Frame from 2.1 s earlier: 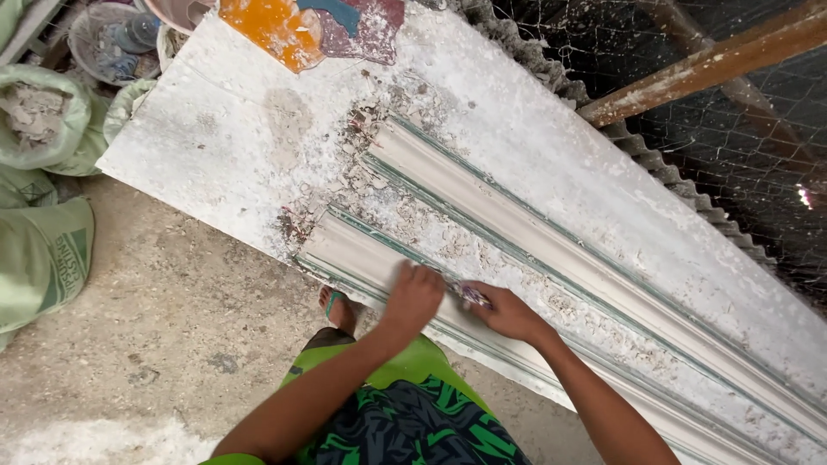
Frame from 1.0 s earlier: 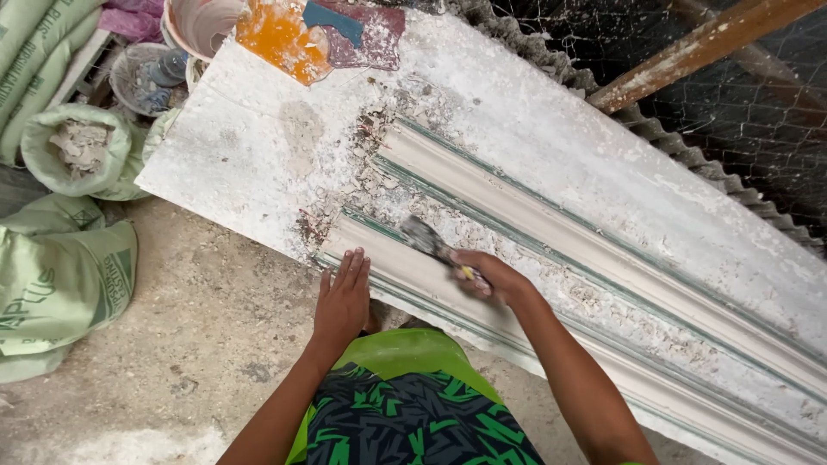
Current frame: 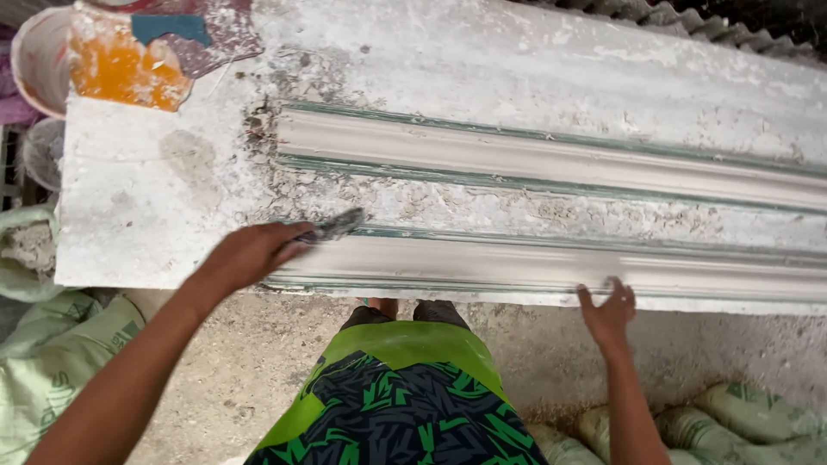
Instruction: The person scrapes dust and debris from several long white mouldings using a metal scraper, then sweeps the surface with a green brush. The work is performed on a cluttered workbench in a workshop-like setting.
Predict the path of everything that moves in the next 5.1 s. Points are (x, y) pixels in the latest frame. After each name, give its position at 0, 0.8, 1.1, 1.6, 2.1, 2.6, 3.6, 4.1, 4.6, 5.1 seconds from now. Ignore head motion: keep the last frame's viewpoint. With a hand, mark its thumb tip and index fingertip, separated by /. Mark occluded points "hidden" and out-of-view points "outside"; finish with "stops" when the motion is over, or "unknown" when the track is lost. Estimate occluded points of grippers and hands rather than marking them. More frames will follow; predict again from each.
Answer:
metal scraper with purple patterned handle: (323, 231) (412, 243) (429, 246) (424, 237) (594, 241) (522, 254) (517, 239) (680, 247) (568, 244) (765, 251)
left hand: (303, 246)/(312, 229) (372, 255)/(399, 255) (411, 268)/(417, 251) (394, 249)/(410, 239) (583, 251)/(587, 245) (472, 267)/(506, 264) (499, 253)/(504, 241) (668, 255)/(672, 251) (557, 254)/(555, 242) (755, 254)/(752, 250)
right hand: (577, 287)/(612, 279) (585, 280)/(640, 285) (586, 276)/(641, 280) (587, 279)/(644, 280) (578, 281)/(632, 279) (675, 298)/(714, 294) (661, 285)/(704, 293) (660, 285)/(701, 292) (643, 286)/(682, 295) (653, 306)/(678, 291)

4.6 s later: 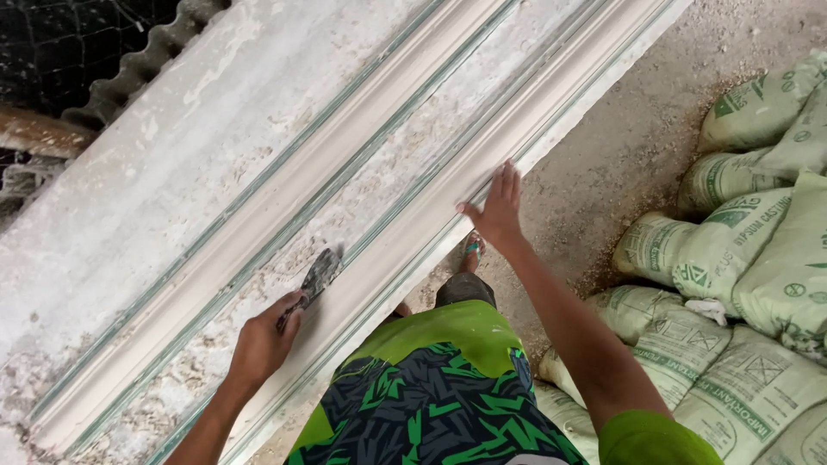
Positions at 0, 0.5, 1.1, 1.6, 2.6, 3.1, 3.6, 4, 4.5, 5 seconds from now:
metal scraper with purple patterned handle: (310, 289) (511, 72) (455, 167) (491, 114) (587, 2) outside (578, 19) outside outside outside
left hand: (299, 317)/(301, 298) (502, 87)/(503, 80) (419, 205)/(437, 194) (473, 138)/(486, 131) (571, 34)/(573, 20) (579, 39)/(594, 19) (571, 46)/(571, 34) outside outside outside
right hand: (453, 208)/(500, 171) (475, 216)/(491, 174) (569, 87)/(614, 34) (571, 85)/(613, 39) (657, 8)/outside outside outside outside outside outside

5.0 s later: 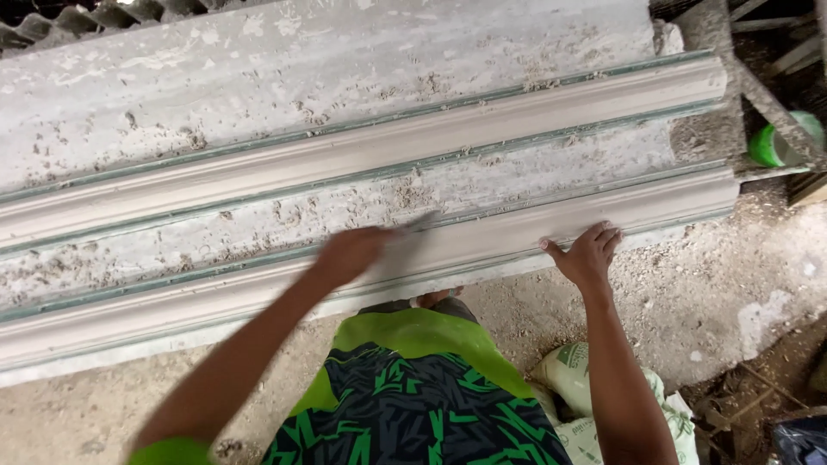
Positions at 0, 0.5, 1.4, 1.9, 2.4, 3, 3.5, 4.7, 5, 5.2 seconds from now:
metal scraper with purple patterned handle: (407, 227) (322, 261) (410, 229) (642, 182) (452, 237) (562, 201) (598, 189) (712, 170) (646, 191) (748, 170)
left hand: (384, 246)/(403, 230) (266, 280)/(306, 272) (376, 250)/(393, 239) (625, 202)/(633, 190) (403, 260)/(446, 250) (545, 223)/(553, 203) (568, 213)/(582, 197) (668, 192)/(714, 172) (616, 211)/(643, 200) (737, 185)/(736, 185)
right hand: (540, 244)/(606, 224) (541, 244)/(607, 227) (539, 248)/(603, 228) (582, 266)/(599, 234) (695, 208)/(740, 187) (692, 203)/(735, 184) (697, 201)/(751, 180) (691, 204)/(744, 189) (689, 200)/(741, 187) (684, 202)/(739, 187)

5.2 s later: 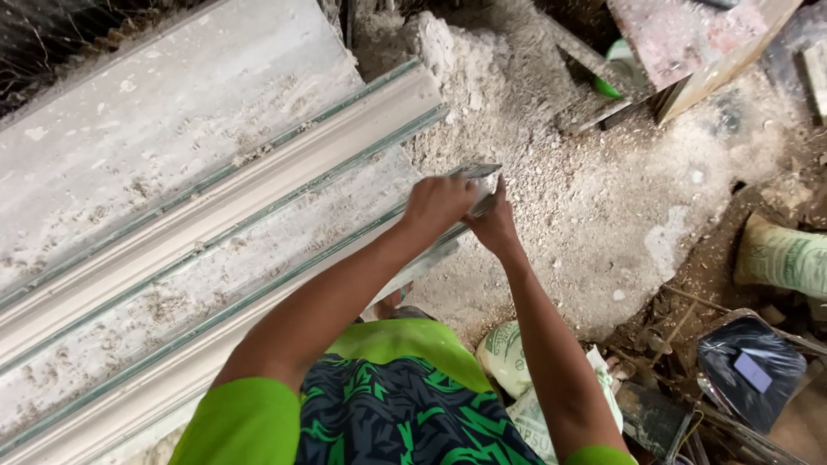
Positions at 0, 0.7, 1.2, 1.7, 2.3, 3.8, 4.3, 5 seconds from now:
metal scraper with purple patterned handle: (470, 173) (436, 176) (336, 258) outside outside outside outside outside
left hand: (468, 190)/(466, 190) (423, 198)/(430, 182) (324, 294)/(331, 266) outside outside outside outside outside
right hand: (445, 213)/(499, 176) (449, 213)/(497, 174) (512, 270)/(529, 269) (249, 371)/(250, 354) outside outside outside outside

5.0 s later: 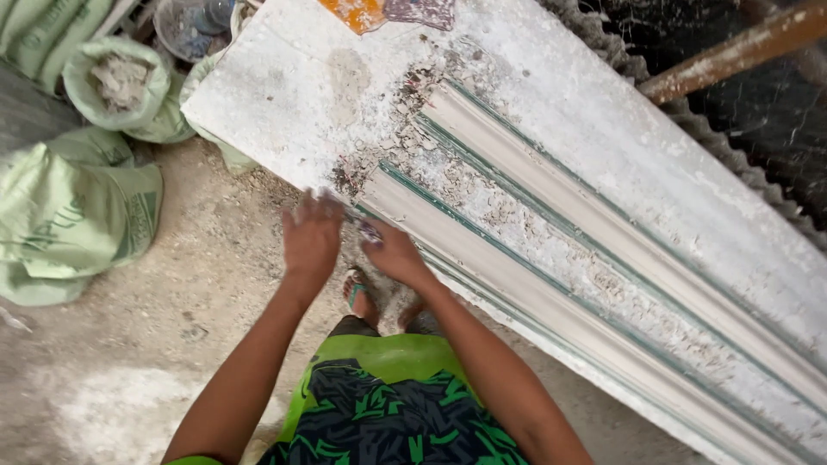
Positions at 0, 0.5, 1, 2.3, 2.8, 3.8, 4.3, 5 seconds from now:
metal scraper with purple patterned handle: (358, 223) (364, 251) (367, 223) (504, 301) (406, 251) (547, 345) (654, 409) (617, 391)
left hand: (329, 230)/(337, 215) (374, 274)/(381, 280) (339, 223)/(348, 214) (480, 302)/(491, 296) (357, 223)/(388, 247) (528, 344)/(529, 337) (641, 408)/(644, 402) (605, 390)/(610, 381)
right hand: (355, 247)/(355, 221) (408, 328)/(403, 285) (484, 353)/(485, 346) (437, 327)/(442, 319) (454, 323)/(457, 319) (511, 395)/(508, 383) (564, 397)/(557, 384) (622, 414)/(608, 407)

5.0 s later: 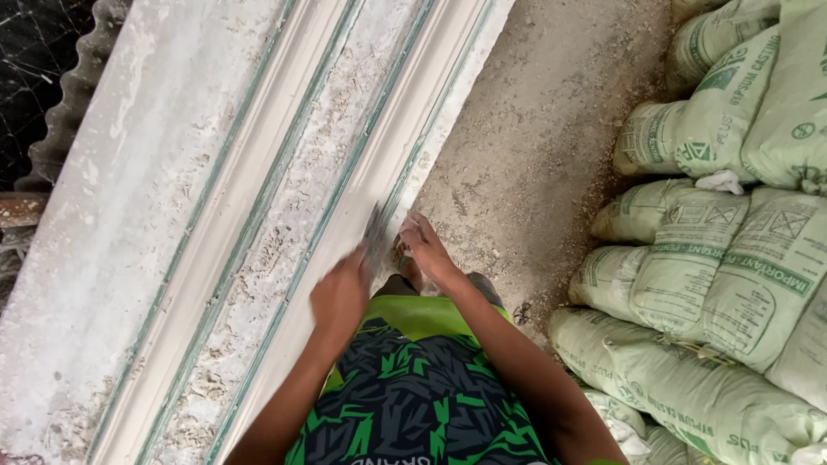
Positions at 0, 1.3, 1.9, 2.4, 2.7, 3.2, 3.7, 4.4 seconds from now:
metal scraper with purple patterned handle: (373, 242) (446, 98) outside (491, 5) outside outside outside outside
left hand: (368, 270)/(366, 246) (432, 145)/(439, 121) outside (490, 33)/(480, 21) outside outside outside outside
right hand: (402, 229)/(413, 212) (500, 47)/(497, 42) (538, 19)/(525, 30) outside outside outside outside outside

